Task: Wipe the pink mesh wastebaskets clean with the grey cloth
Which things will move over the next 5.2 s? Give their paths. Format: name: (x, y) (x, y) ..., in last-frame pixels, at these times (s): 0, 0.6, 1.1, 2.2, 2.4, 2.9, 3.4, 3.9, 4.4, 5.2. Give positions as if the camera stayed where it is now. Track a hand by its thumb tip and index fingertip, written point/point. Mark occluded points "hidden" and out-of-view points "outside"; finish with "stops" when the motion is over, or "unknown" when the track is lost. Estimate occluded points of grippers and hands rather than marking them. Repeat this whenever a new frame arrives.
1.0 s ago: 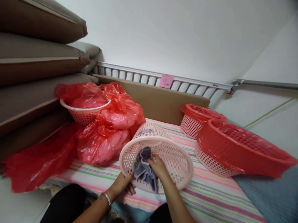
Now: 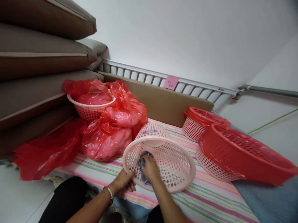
pink mesh wastebasket: (157, 155) (157, 156) (158, 154) (150, 154) (151, 154) (149, 154) (159, 155) (157, 155) (152, 156) (151, 155)
grey cloth: (143, 165) (139, 175) (143, 151) (135, 164) (139, 151) (132, 171) (142, 178) (141, 154) (143, 151) (139, 156)
left hand: (137, 169)/(136, 179) (135, 167)/(136, 176) (135, 166)/(136, 181) (130, 166)/(128, 174) (130, 165)/(127, 175) (129, 165)/(127, 174) (139, 171)/(139, 177) (137, 177)/(137, 185) (128, 167)/(126, 172) (129, 169)/(127, 175)
right hand: (146, 167)/(143, 158) (143, 176)/(139, 167) (145, 147)/(144, 140) (139, 162)/(136, 155) (142, 148)/(140, 141) (136, 168)/(134, 160) (147, 180)/(141, 169) (145, 149)/(142, 144) (145, 147)/(143, 142) (142, 151)/(140, 146)

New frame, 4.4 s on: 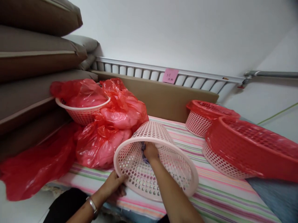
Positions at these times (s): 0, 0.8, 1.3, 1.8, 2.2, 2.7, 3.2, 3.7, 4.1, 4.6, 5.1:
grey cloth: (144, 152) (141, 159) (143, 157) (131, 198) (137, 161) (140, 156) (130, 189) (144, 186) (143, 157) (141, 171) (142, 187)
left hand: (129, 174)/(127, 179) (130, 176)/(128, 183) (131, 176)/(129, 182) (129, 175)/(129, 183) (128, 180)/(127, 184) (127, 181)/(129, 183) (127, 174)/(127, 180) (140, 179)/(136, 177) (138, 178)/(135, 180) (138, 179)/(135, 179) (138, 178)/(137, 179)
right hand: (147, 148)/(144, 143) (144, 153)/(141, 147) (144, 150)/(142, 143) (140, 202)/(134, 188) (140, 156)/(138, 149) (141, 148)/(139, 142) (135, 190)/(130, 179) (153, 189)/(146, 178) (146, 150)/(143, 144) (145, 165)/(142, 158) (147, 183)/(143, 173)

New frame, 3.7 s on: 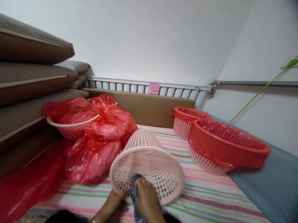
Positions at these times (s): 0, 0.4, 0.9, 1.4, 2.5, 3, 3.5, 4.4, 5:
pink mesh wastebasket: (146, 165) (147, 166) (146, 165) (145, 166) (144, 169) (144, 170) (145, 168) (139, 167) (141, 165)
grey cloth: (135, 194) (135, 166) (133, 180) (132, 195) (129, 208) (128, 200) (138, 169) (124, 202) (133, 166)
left hand: (130, 187)/(128, 187) (129, 188)/(127, 191) (128, 187)/(127, 190) (128, 187)/(128, 189) (126, 191)/(127, 194) (119, 184)/(121, 192) (122, 181)/(124, 187) (116, 178)/(119, 179) (116, 178)/(119, 188)
right hand: (143, 196)/(137, 186) (137, 159)/(134, 153) (136, 174)/(133, 167) (137, 190)/(133, 181) (133, 203)/(130, 192) (134, 204)/(130, 192) (136, 153)/(135, 152) (129, 201)/(126, 187) (132, 151)/(131, 149)

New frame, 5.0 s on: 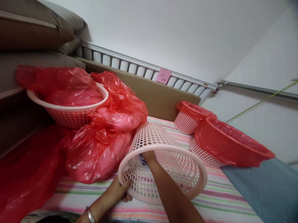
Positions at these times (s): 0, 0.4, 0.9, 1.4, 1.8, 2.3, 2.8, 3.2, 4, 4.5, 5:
pink mesh wastebasket: (159, 162) (158, 161) (168, 169) (169, 167) (167, 166) (160, 166) (163, 163) (162, 163) (165, 165) (163, 161) (161, 162)
grey cloth: (142, 159) (139, 176) (145, 197) (150, 164) (145, 176) (140, 187) (146, 161) (142, 175) (144, 168) (147, 169) (137, 201)
left hand: (133, 176)/(133, 184) (134, 178)/(133, 181) (143, 184)/(143, 182) (142, 182)/(140, 183) (142, 183)/(141, 183) (132, 175)/(132, 173) (133, 178)/(134, 175) (134, 177)/(135, 175) (137, 178)/(136, 177) (137, 177)/(136, 179) (135, 176)/(134, 182)
right hand: (142, 144)/(140, 141) (142, 171)/(139, 160) (151, 197)/(145, 184) (149, 148)/(145, 146) (149, 168)/(146, 159) (146, 186)/(140, 174) (145, 146)/(142, 144) (146, 170)/(142, 159) (144, 152)/(142, 149) (144, 153)/(142, 148) (143, 210)/(137, 193)

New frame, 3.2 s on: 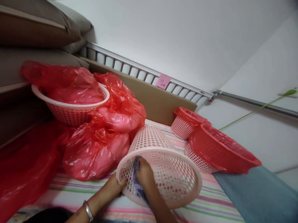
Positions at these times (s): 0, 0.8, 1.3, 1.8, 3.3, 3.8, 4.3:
grey cloth: (137, 177) (139, 169) (142, 171) (131, 201) (131, 200) (139, 169) (141, 164)
left hand: (129, 177)/(130, 176) (132, 178)/(131, 178) (132, 178)/(131, 179) (130, 176)/(128, 182) (131, 175)/(129, 181) (130, 173)/(131, 177) (131, 174)/(131, 174)
right hand: (141, 172)/(138, 161) (140, 153)/(139, 150) (141, 155)/(139, 150) (136, 211)/(131, 194) (138, 207)/(132, 192) (141, 158)/(139, 153) (140, 150)/(139, 146)

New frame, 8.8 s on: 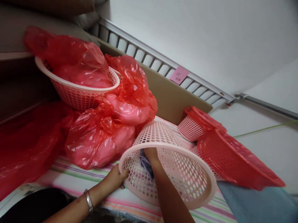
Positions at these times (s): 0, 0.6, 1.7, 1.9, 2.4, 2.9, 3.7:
grey cloth: (141, 174) (134, 196) (142, 167) (133, 186) (135, 184) (144, 154) (131, 181)
left hand: (131, 169)/(133, 168) (132, 169)/(133, 170) (132, 171)/(133, 167) (131, 171)/(132, 169) (127, 163)/(127, 166) stops

